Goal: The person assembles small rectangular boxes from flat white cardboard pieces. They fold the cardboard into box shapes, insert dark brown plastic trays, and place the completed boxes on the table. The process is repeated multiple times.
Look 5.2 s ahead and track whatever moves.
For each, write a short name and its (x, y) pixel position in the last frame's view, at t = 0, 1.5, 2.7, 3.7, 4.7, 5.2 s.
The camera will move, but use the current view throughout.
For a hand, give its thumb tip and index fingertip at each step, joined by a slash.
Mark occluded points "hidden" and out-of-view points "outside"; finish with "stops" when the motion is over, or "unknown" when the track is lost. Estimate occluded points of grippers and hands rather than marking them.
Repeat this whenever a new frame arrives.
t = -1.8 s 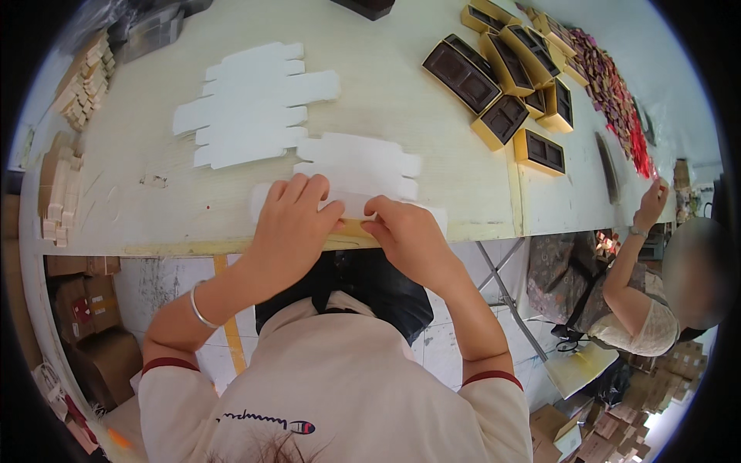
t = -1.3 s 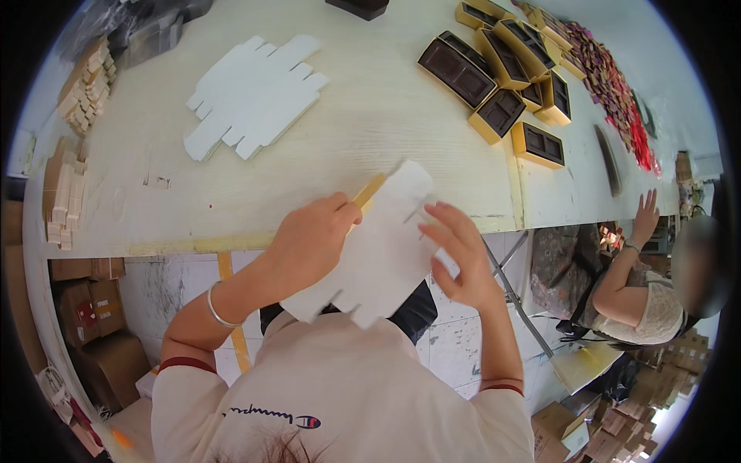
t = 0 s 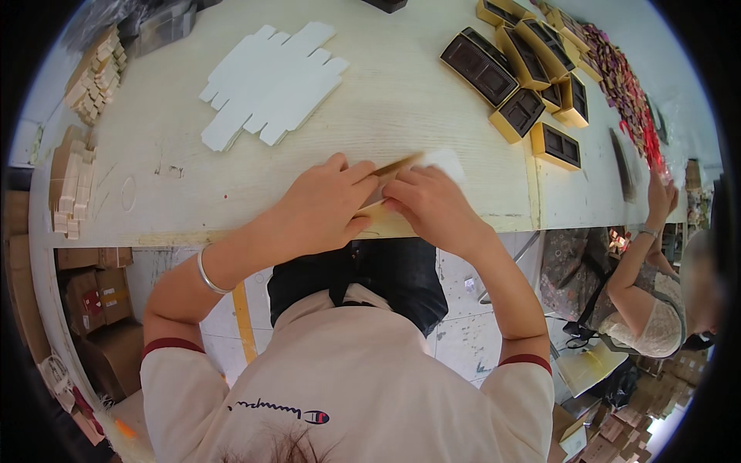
white and gold cardboard box: (391, 189) (388, 178) (385, 154) (407, 166) (384, 167) (392, 174)
left hand: (359, 221)/(366, 192) (382, 222)/(373, 214) (376, 198)/(381, 192) (359, 195)/(384, 184) (386, 219)/(384, 212) (382, 221)/(388, 205)
right hand: (395, 204)/(392, 199) (405, 256)/(392, 218) (402, 216)/(396, 198) (402, 217)/(408, 209) (402, 223)/(399, 204) (404, 232)/(400, 215)

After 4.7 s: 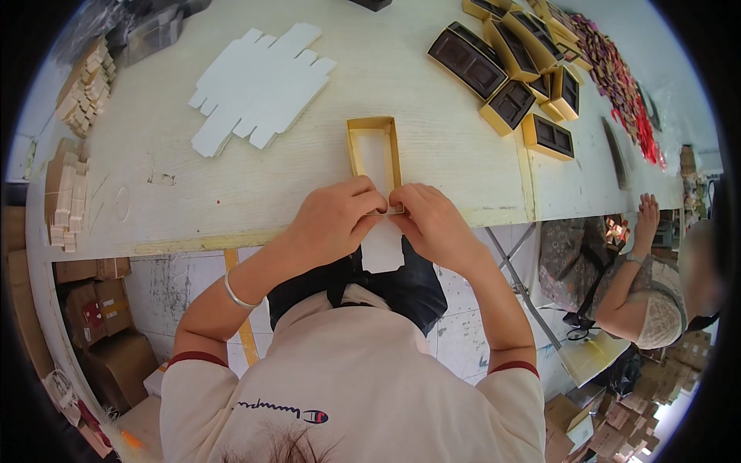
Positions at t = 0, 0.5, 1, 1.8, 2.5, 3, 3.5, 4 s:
white and gold cardboard box: (375, 166) (384, 171) (381, 166) (370, 184) (346, 172) (362, 175) (372, 192) (373, 193)
stack of dark brown plastic trays: (372, 3) (372, 3) (372, 3) (372, 3) (372, 3) outside (391, 36) (397, 40)
dark brown plastic tray: hidden hidden hidden hidden hidden hidden (409, 15) (455, 132)
left hand: (379, 217)/(377, 210) (376, 219)/(380, 203) (376, 210)/(376, 184) (368, 142)/(373, 134) (352, 225)/(319, 158) (344, 214)/(331, 168) (346, 225)/(340, 178) (342, 223)/(342, 150)
right hand: (396, 221)/(392, 202) (398, 229)/(394, 213) (392, 219)/(390, 203) (387, 234)/(391, 225) (375, 164)/(374, 151) outside (443, 43)/(452, 33) (497, 120)/(493, 131)

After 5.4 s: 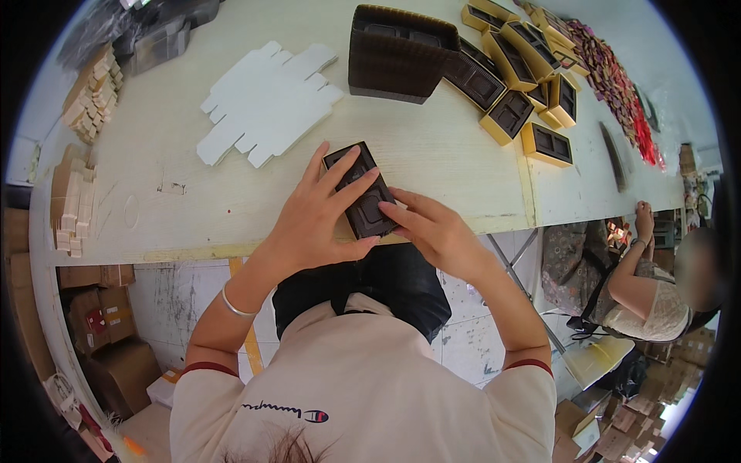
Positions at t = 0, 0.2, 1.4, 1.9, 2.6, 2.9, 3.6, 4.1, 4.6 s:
white and gold cardboard box: (361, 193) (360, 192) (526, 59) stops
white and gold cardboard box: hidden hidden (245, 100) (363, 203) (362, 197) (351, 192) (354, 187) (356, 189) (366, 246)
flat white cardboard blank: hidden hidden (257, 96) (365, 199) (364, 195) (354, 191) stops
dark brown plastic tray: (360, 191) (359, 190) (529, 56) stops
left hand: (365, 238)/(376, 174) (364, 236)/(375, 177) (217, 147)/(223, 137) (339, 269)/(331, 259) (348, 257)/(354, 227) (342, 260)/(331, 223) (350, 249)/(340, 242) (351, 245)/(339, 237) (343, 224)/(337, 225)
right hand: (395, 235)/(383, 204) (390, 241)/(378, 209) (458, 180)/(455, 155) (378, 280)/(382, 265) (386, 254)/(381, 231) (388, 258)/(386, 231) (409, 249)/(397, 232) (415, 238)/(410, 216) (414, 253)/(408, 238)

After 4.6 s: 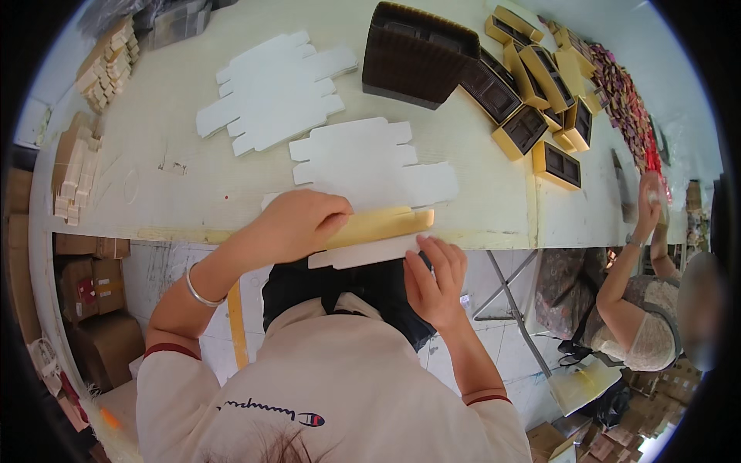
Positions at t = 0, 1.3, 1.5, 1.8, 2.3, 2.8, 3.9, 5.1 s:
white and gold cardboard box: (364, 248) (385, 185) (385, 195) (386, 199) (395, 192) (377, 243) (390, 210) (408, 205)
flat white cardboard blank: (359, 185) (260, 78) stops
left hand: (342, 223)/(336, 223) (360, 223)/(372, 207) (356, 255)/(367, 236) (359, 239)/(359, 233) (377, 232)/(370, 206) (351, 211)/(368, 196) (362, 236)/(362, 213) (393, 256)/(389, 246)
right hand: (411, 260)/(407, 244) (402, 252)/(407, 227) (401, 255)/(402, 236) (410, 252)/(405, 240) (399, 249)/(404, 242) (427, 285)/(413, 263) (392, 233)/(392, 228) (402, 261)/(403, 245)

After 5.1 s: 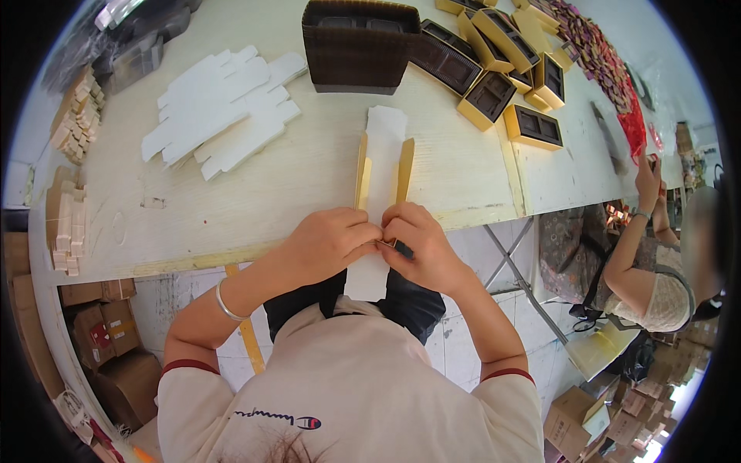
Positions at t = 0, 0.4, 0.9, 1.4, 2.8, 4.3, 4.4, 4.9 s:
white and gold cardboard box: (380, 197) (380, 197) (376, 182) (378, 185) (361, 185) (357, 186) (344, 190) (348, 198)
dark brown plastic tray: (361, 20) (361, 20) (361, 20) (361, 20) (361, 20) (361, 20) (361, 20) (357, 3)
left hand: (374, 251)/(368, 241) (379, 249)/(370, 243) (372, 234)/(370, 205) (363, 248)/(361, 241) (359, 237)/(352, 231) (336, 242)/(325, 227) (327, 253)/(307, 230) (318, 232)/(316, 170)
right hand: (385, 254)/(382, 238) (399, 257)/(388, 237) (384, 235)/(388, 219) (383, 254)/(380, 241) (376, 243)/(368, 229) (375, 237)/(368, 214) (422, 127)/(427, 95) (389, 33)/(400, 32)

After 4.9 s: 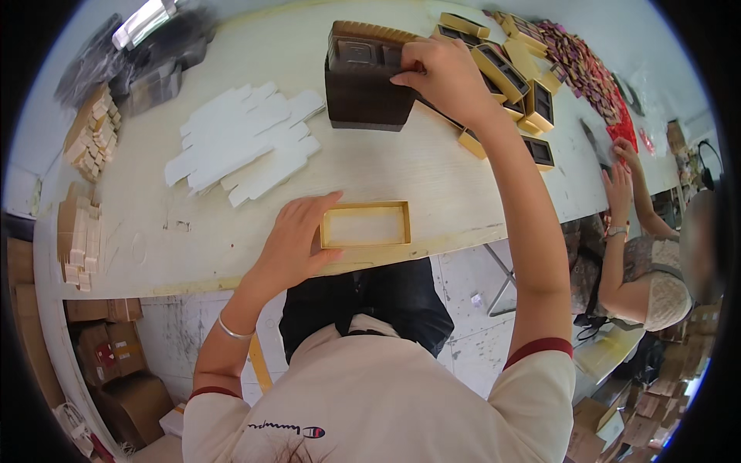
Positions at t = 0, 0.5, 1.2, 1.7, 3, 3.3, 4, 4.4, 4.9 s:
white and gold cardboard box: (366, 225) (374, 229) (391, 234) (394, 240) (367, 223) (366, 229) (520, 62) (508, 75) (508, 75)
flat white cardboard blank: (235, 133) (235, 133) (235, 133) (235, 133) (235, 133) (235, 133) (241, 126) (266, 166) (389, 195)
dark brown plastic tray: (374, 49) (412, 233) (404, 235) (386, 237) (371, 217) (371, 223) (516, 55) hidden hidden
left hand: (339, 256)/(338, 199) (352, 258)/(355, 196) (364, 258)/(367, 204) (359, 261)/(373, 210) (377, 273)/(385, 207) (366, 249)/(379, 206) (253, 171)/(245, 145) (256, 231)/(258, 225) (355, 248)/(364, 234)
right hand: (401, 75)/(410, 74) (425, 212)/(434, 212) (433, 255)/(413, 218) (406, 265)/(388, 222) (403, 261)/(386, 239) (373, 287)/(378, 235) (527, 94)/(544, 59) (435, 248)/(437, 218) (420, 251)/(415, 235)

